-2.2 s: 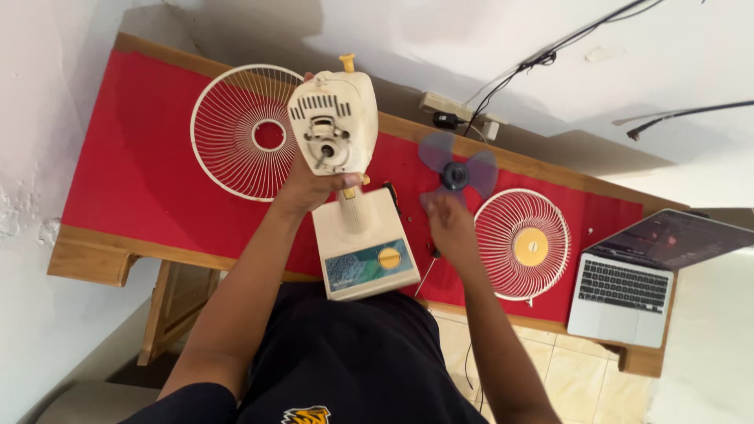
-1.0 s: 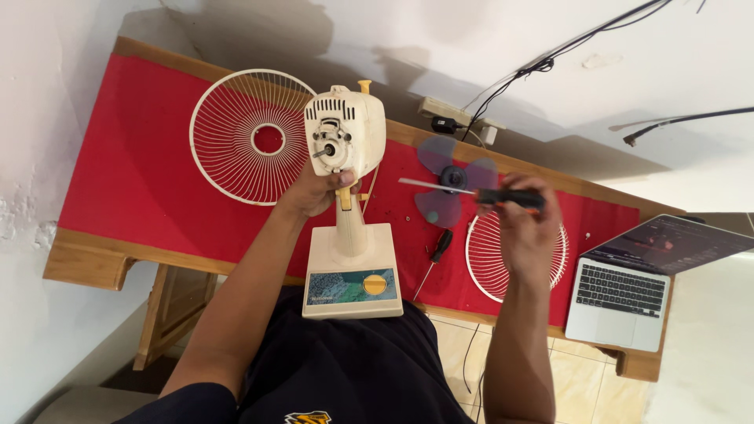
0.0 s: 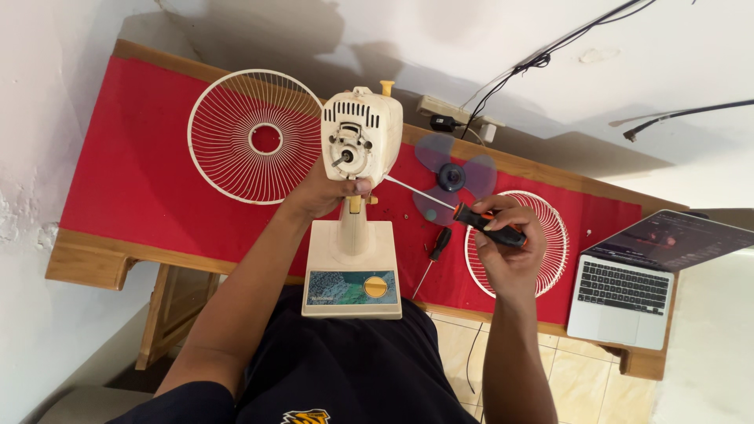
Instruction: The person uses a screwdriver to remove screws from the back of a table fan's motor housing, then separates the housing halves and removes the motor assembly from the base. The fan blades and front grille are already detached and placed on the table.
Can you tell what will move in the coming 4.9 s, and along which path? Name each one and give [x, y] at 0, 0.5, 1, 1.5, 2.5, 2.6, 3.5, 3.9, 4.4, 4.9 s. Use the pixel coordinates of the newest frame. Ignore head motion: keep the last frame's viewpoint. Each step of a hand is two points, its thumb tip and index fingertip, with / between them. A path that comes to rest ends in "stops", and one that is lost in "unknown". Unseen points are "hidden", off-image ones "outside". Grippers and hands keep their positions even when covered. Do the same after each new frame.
cream table fan body with motor housing and base: [355, 203] [362, 206] [363, 210] [366, 211] [375, 210] [381, 212] [385, 202] [380, 204] stops
large screwdriver with black and orange handle: [462, 213] [465, 232] [468, 235] [461, 261] [489, 195] [461, 180] [445, 188] [439, 191] [436, 185] [430, 181]
left hand: [363, 186]/[370, 149] [377, 192]/[379, 144] [372, 203]/[381, 157] [379, 206]/[388, 153] [372, 209]/[391, 152] [381, 211]/[397, 147] [387, 180]/[378, 115] [378, 183]/[370, 118] stops
right hand: [471, 236]/[491, 228] [462, 236]/[490, 243] [470, 246]/[504, 246] [452, 271]/[490, 278] [482, 182]/[476, 156] [435, 182]/[453, 158] [403, 170]/[431, 144] [394, 179]/[423, 148] [401, 181]/[418, 139] [395, 179]/[416, 141]

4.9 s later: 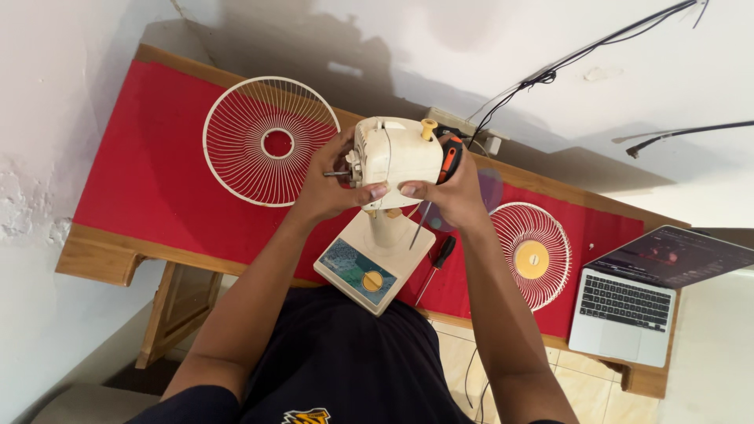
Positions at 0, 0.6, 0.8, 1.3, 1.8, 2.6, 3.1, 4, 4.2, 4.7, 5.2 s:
large screwdriver with black and orange handle: [437, 191] [496, 219] [475, 231] [466, 230] [459, 249] [411, 311] [444, 198] [465, 222] [457, 230] [456, 239] [449, 250]
left hand: [384, 191]/[375, 130] [389, 173]/[369, 120] [395, 176]/[374, 121] [399, 178]/[375, 121] [401, 184]/[379, 131] [403, 191]/[374, 138] [395, 187]/[371, 138] [373, 178]/[352, 106] [378, 180]/[366, 105] [396, 175]/[363, 111] [397, 174]/[376, 107]
right hand: [403, 187]/[424, 152] [494, 230]/[542, 216] [473, 234]/[521, 228] [465, 233]/[510, 228] [461, 247]/[503, 256] [399, 293]/[413, 323] [409, 191]/[440, 180] [455, 225]/[490, 210] [448, 231]/[486, 225] [448, 240]/[485, 237] [438, 250]/[476, 251]

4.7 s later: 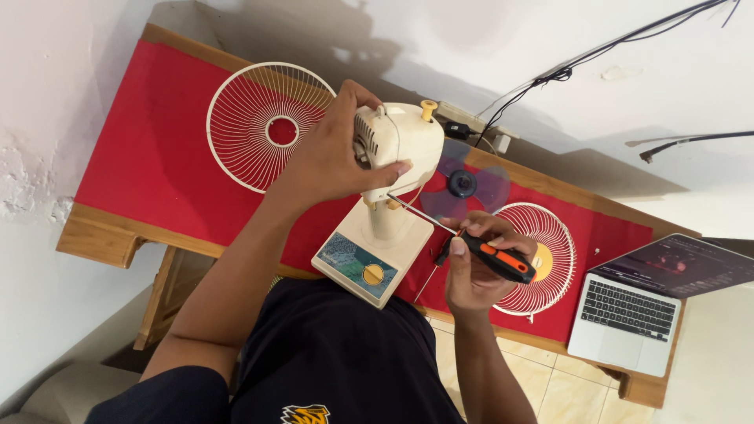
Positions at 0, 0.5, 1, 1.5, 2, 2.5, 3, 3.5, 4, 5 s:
cream table fan body with motor housing and base: [381, 205] [381, 205] [390, 205] [402, 209] [404, 214] [393, 213] [399, 197] [390, 188] [397, 202] [385, 215]
large screwdriver with black and orange handle: [464, 239] [457, 249] [391, 287] [361, 259] [476, 198] [446, 172] [453, 136] [439, 172] [451, 174] [486, 218]
left hand: [406, 171]/[375, 103] [407, 169]/[389, 99] [414, 173]/[393, 103] [427, 185]/[401, 119] [421, 181]/[396, 117] [391, 165]/[387, 103] [415, 126]/[416, 95] [419, 92]/[405, 81] [405, 121]/[406, 108] [407, 143]/[411, 133]
right hand: [456, 240]/[495, 239] [445, 249]/[485, 252] [374, 275]/[376, 308] [340, 267]/[327, 278] [448, 195]/[479, 175] [430, 174]/[442, 151] [449, 134]/[425, 127] [389, 186]/[426, 146] [415, 173]/[438, 143] [466, 208]/[501, 209]

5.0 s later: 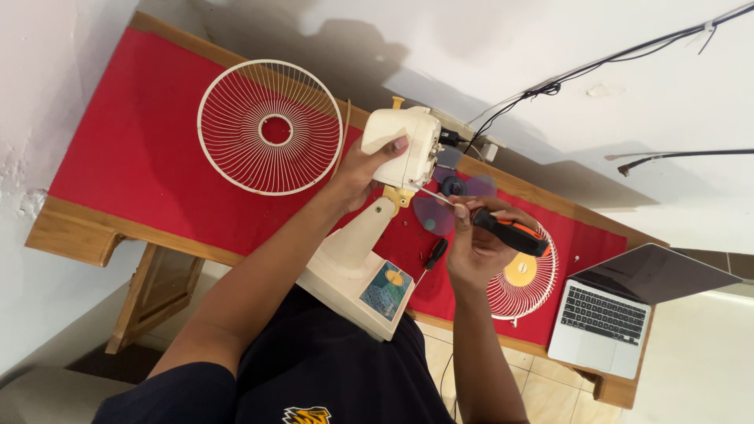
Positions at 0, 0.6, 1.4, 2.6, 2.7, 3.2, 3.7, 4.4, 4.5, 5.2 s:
large screwdriver with black and orange handle: [481, 218] [471, 236] [477, 232] [408, 254] [397, 255] [363, 242] [475, 241] [466, 247] [466, 248] [512, 227]
left hand: [405, 143]/[407, 133] [409, 145]/[411, 134] [412, 146]/[410, 134] [416, 150]/[406, 132] [416, 151]/[404, 132] [421, 154]/[397, 127] stops
right hand: [461, 208]/[496, 209] [447, 218]/[485, 231] [455, 216]/[494, 226] [408, 228]/[408, 233] [395, 232]/[395, 237] [380, 226]/[362, 228] [451, 224]/[474, 228] [446, 228]/[466, 229] [445, 229]/[466, 234] [493, 218]/[513, 212]

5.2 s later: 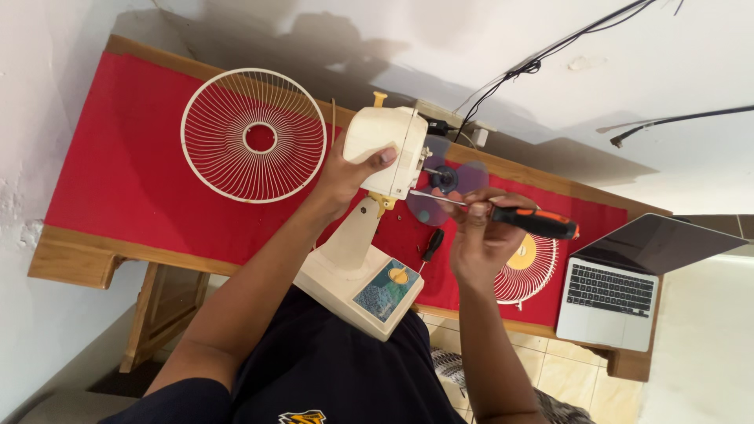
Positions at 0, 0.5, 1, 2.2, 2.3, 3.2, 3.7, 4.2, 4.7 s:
large screwdriver with black and orange handle: [495, 213] [481, 221] [478, 223] [394, 271] [382, 272] [443, 153] [448, 143] [453, 146] [452, 138]
left hand: [395, 152]/[383, 131] [397, 153]/[385, 131] [398, 153]/[393, 134] [400, 160]/[377, 130] [401, 160]/[378, 130] [392, 151]/[376, 122] [389, 137]/[376, 114] [393, 147]/[379, 124] [381, 150]/[373, 131]
right hand: [475, 206]/[494, 198] [459, 212]/[480, 208] [456, 212]/[477, 209] [386, 241]/[385, 253] [376, 240]/[370, 255] [405, 176]/[426, 154] [404, 160]/[432, 146] [410, 158]/[440, 144] [403, 157]/[439, 136]

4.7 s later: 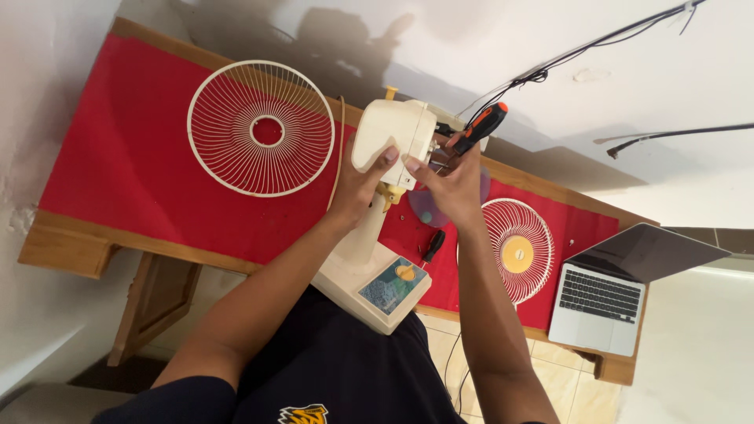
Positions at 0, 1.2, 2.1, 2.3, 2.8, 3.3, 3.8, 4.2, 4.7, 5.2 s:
large screwdriver with black and orange handle: [462, 144] [475, 223] [438, 252] [416, 260] [445, 244] [452, 230] [428, 195] [419, 227] [453, 198] [432, 255]
left hand: [393, 152]/[383, 132] [403, 172]/[379, 139] [403, 176]/[375, 145] [401, 175]/[377, 147] [394, 168]/[383, 148] [392, 171]/[382, 150] [400, 174]/[384, 150] [400, 172]/[381, 151] [400, 173]/[388, 158] [400, 172]/[389, 155]
right hand: [413, 160]/[449, 141] [446, 209]/[470, 207] [417, 218]/[427, 224] [404, 229]/[412, 240] [421, 222]/[437, 230] [425, 213]/[433, 215] [419, 208]/[421, 194] [416, 226]/[409, 210] [448, 194]/[434, 193] [414, 224]/[420, 238]

